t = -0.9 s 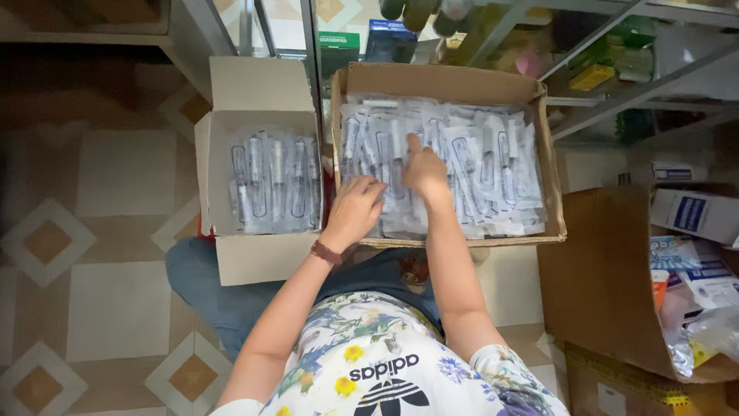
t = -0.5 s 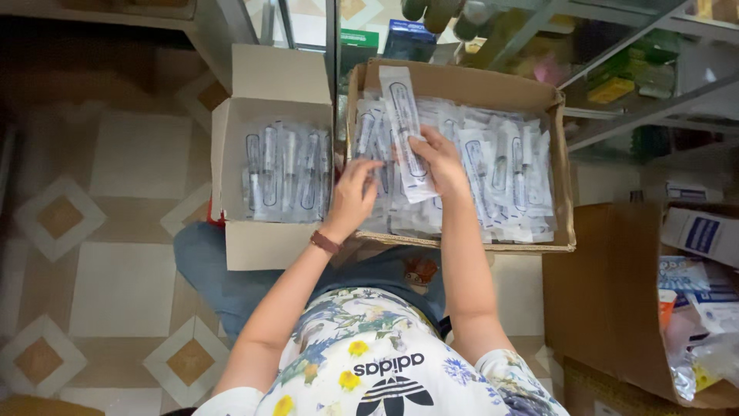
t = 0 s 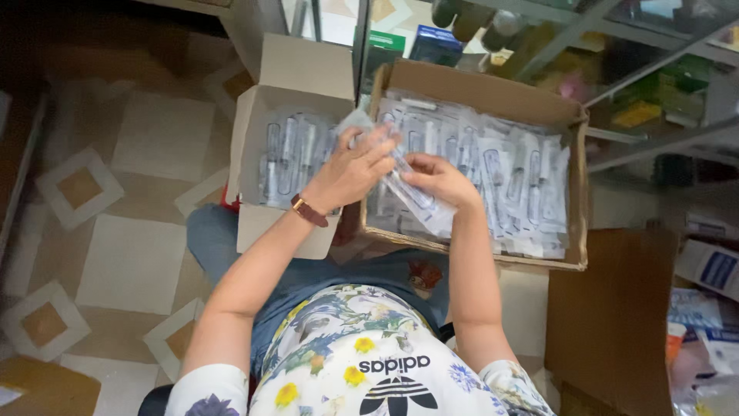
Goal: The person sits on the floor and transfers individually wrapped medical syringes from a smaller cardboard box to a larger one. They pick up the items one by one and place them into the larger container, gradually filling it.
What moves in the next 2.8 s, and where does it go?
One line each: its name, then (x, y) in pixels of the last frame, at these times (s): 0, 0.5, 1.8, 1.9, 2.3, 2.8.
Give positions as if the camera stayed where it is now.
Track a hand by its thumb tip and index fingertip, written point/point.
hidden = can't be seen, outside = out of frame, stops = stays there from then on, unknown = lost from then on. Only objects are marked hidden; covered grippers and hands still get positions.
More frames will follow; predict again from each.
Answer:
wrapped syringe in white and clear packet: (393, 170) (395, 165) (272, 149) (270, 149) (277, 150) (276, 152)
left hand: (379, 167)/(388, 163) (354, 179)/(347, 175) (277, 162)/(276, 159) (275, 159)/(275, 158) (285, 172)/(289, 163) (276, 163)/(278, 156)
right hand: (405, 177)/(398, 167) (426, 148)/(408, 150) (408, 163)/(400, 157) (408, 164)/(400, 158) (404, 168)/(399, 159) (402, 174)/(398, 162)

